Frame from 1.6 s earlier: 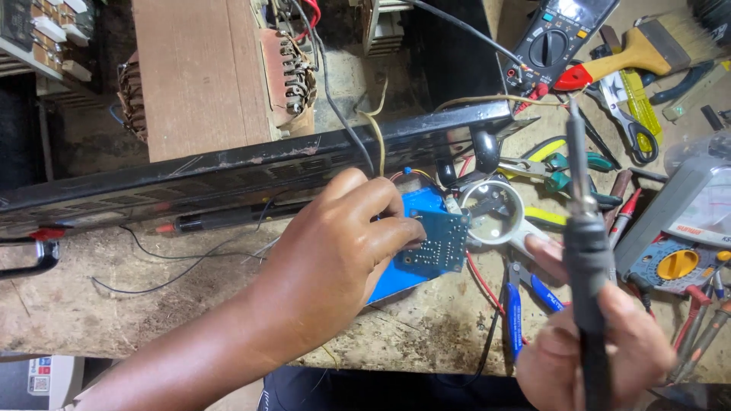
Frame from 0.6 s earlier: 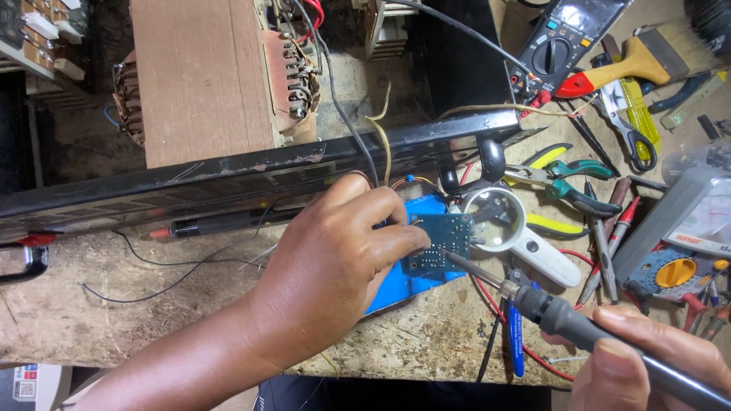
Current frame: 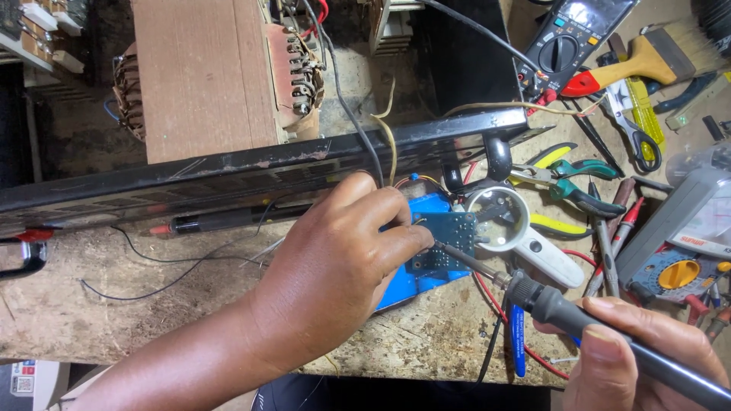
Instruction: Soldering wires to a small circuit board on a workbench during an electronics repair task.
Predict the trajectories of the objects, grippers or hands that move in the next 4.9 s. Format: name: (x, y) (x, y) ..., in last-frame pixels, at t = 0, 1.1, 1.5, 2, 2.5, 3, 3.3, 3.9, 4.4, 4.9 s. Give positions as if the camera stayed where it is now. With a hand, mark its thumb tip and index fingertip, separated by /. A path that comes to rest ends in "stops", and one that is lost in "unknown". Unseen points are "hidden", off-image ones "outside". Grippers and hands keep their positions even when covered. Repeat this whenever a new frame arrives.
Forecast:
soldering iron: (573, 321) (565, 321) (565, 324) (563, 323) (566, 322) (653, 348) outside outside outside outside
small green circuit board with black and yellow leads: (444, 241) (439, 240) (438, 241) (437, 241) (437, 241) (437, 237) (437, 234) (423, 240) (451, 263) (453, 266)
left hand: (403, 240)/(423, 244) (398, 239)/(411, 253) (394, 241)/(407, 253) (394, 239)/(403, 257) (392, 237)/(399, 255) (395, 234)/(401, 252) (401, 235)/(406, 247) (354, 245)/(400, 233) (353, 313)/(344, 285) (362, 288)/(354, 265)
right hand: (605, 321)/(606, 302) (592, 317)/(594, 299) (586, 319)/(590, 302) (589, 318)/(592, 301) (588, 312)/(592, 294) (700, 373)/(689, 343) outside outside outside (438, 287)/(444, 221)

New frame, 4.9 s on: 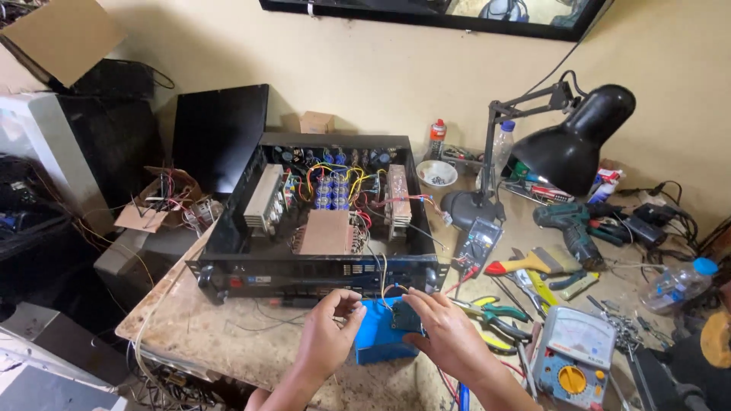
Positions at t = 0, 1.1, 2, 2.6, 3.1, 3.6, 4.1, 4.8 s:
small green circuit board with black and yellow leads: (407, 316) (389, 321) (364, 309) (376, 321) (379, 323) (377, 322) (374, 311) (377, 318)
left hand: (362, 309)/(361, 301) (368, 284)/(371, 280) (364, 324)/(371, 304) (384, 340)/(355, 296) (386, 334)/(375, 311) (380, 329)/(379, 320) (377, 317)/(378, 301) (388, 333)/(351, 292)
right hand: (403, 338)/(405, 297) (398, 332)/(397, 309) (398, 312)/(394, 304) (393, 305)/(392, 302) (391, 301)/(388, 312) (383, 305)/(387, 308) (382, 291)/(371, 295) (394, 300)/(393, 301)

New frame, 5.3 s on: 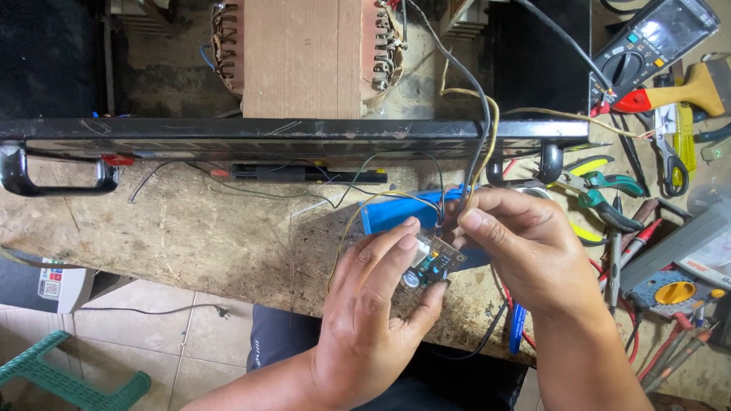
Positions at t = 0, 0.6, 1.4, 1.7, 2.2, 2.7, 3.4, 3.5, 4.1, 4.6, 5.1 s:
small green circuit board with black and yellow leads: (432, 263) (439, 271) (448, 276) (448, 276) (448, 276) (448, 276) (434, 268) (428, 269) (428, 280) (419, 295) (419, 295)
short white wire: hidden hidden hidden hidden hidden hidden hidden hidden (451, 219) (393, 234) (436, 241)
left hand: (442, 279)/(408, 245) (441, 297)/(418, 254) (305, 257)/(304, 244) (308, 247)/(311, 242) (366, 278)/(364, 259) (431, 235)/(417, 212) (431, 208)/(423, 193) (428, 209)/(423, 192) (410, 223)/(418, 205) (395, 246)/(397, 222) (416, 249)/(425, 249)
right hand: (466, 219)/(454, 222) (429, 234)/(431, 219) (518, 363)/(517, 351) (607, 375)/(613, 364) (544, 353)/(539, 335) (610, 349)/(611, 322) (554, 208)/(556, 190) (533, 210)/(536, 192) (493, 216)/(496, 198) (458, 229)/(459, 208) (438, 240)/(446, 224)

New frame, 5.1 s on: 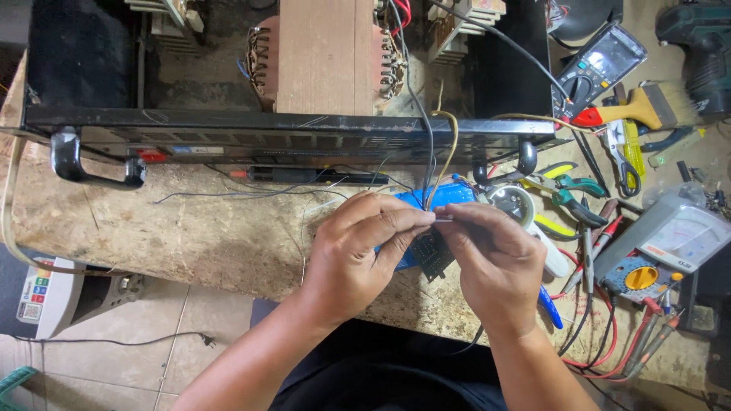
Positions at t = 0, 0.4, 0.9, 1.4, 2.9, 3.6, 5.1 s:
small green circuit board with black and yellow leads: (432, 255) (432, 255) (432, 255) (432, 255) (440, 253) (452, 248) (425, 253)
short white wire: (439, 219) (431, 220) (433, 220) (435, 220) (451, 234) (451, 225) (444, 232)
left hand: (425, 220)/(433, 217) (415, 217)/(426, 216) (416, 218)/(427, 217) (417, 218)/(427, 216) (428, 233)/(425, 227) (434, 231)/(432, 212) (437, 248)/(418, 207)
right hand: (438, 225)/(445, 209) (439, 221)/(444, 211) (439, 222)/(442, 212) (442, 222)/(444, 214) (479, 238)/(519, 244) (458, 236)/(462, 214) (461, 237)/(456, 228)

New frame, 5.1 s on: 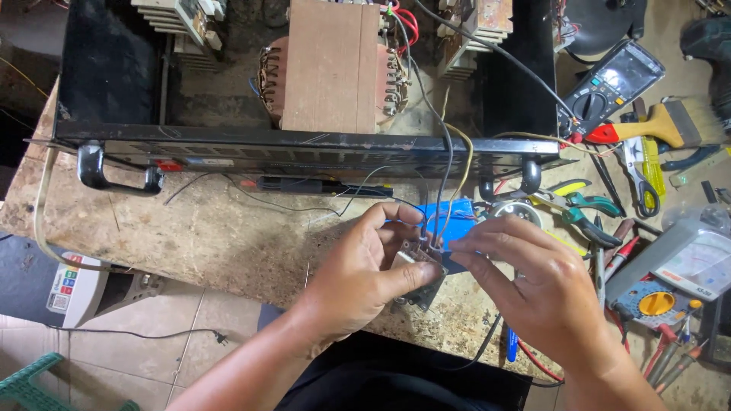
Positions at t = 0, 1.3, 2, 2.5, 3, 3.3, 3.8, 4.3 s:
small green circuit board with black and yellow leads: (420, 272) (449, 281) (444, 279) (447, 279) (446, 278) (438, 279) (411, 268) (381, 253)
blue-handled flush cutters: (513, 339) (529, 302) (500, 278) (495, 279) (486, 284) (551, 283) (553, 303) (551, 324)
short white wire: (441, 251) (488, 242) (485, 243) (484, 244) (485, 254) hidden hidden hidden
left hand: (433, 267)/(417, 224) (449, 243)/(426, 234) (445, 241)/(429, 232) (447, 241)/(430, 233) (449, 242)/(432, 235) (452, 257)/(429, 234) (408, 240)/(409, 231) (405, 231)/(382, 218)
right hand: (457, 258)/(453, 248) (509, 333)/(528, 334) (496, 304)/(509, 299) (490, 306)/(506, 305) (479, 301)/(498, 295) (542, 302)/(539, 296) (528, 312)/(552, 308) (536, 367)/(553, 363)

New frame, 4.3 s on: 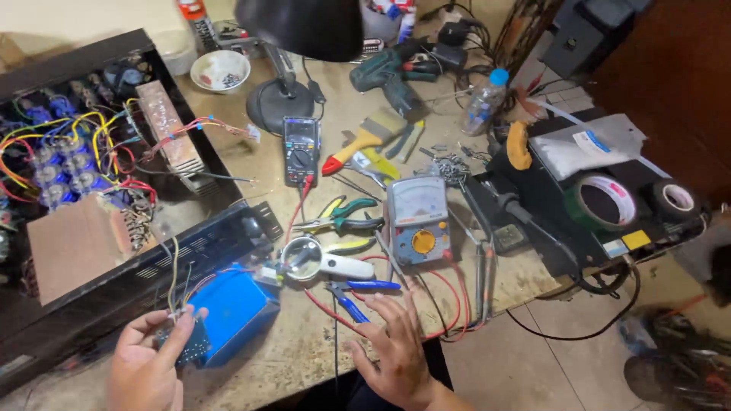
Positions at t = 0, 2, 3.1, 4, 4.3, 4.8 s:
small green circuit board with black and yellow leads: (186, 340) (243, 322) (202, 333) (204, 331) (237, 318) (219, 319)
small green circuit board with thin orange leads: (267, 275) (267, 275) (265, 272) (240, 296) (246, 279) (247, 278)
blue rectangular block: (231, 314) (231, 314) (231, 314) (227, 316) (249, 311) (236, 311)
long tan wire: hidden (237, 185) (243, 215) (243, 215) (243, 215) (261, 232)
left hand: (189, 313)/(167, 315) (170, 386)/(141, 390) (208, 349)/(169, 322) (230, 371)/(173, 321) (263, 359)/(196, 323) (173, 226)/(180, 203)
right hand: (352, 342)/(359, 330) (246, 190)/(256, 191) (274, 274)/(268, 257) (251, 323)/(256, 271) (262, 305)/(261, 253) (274, 189)/(273, 180)

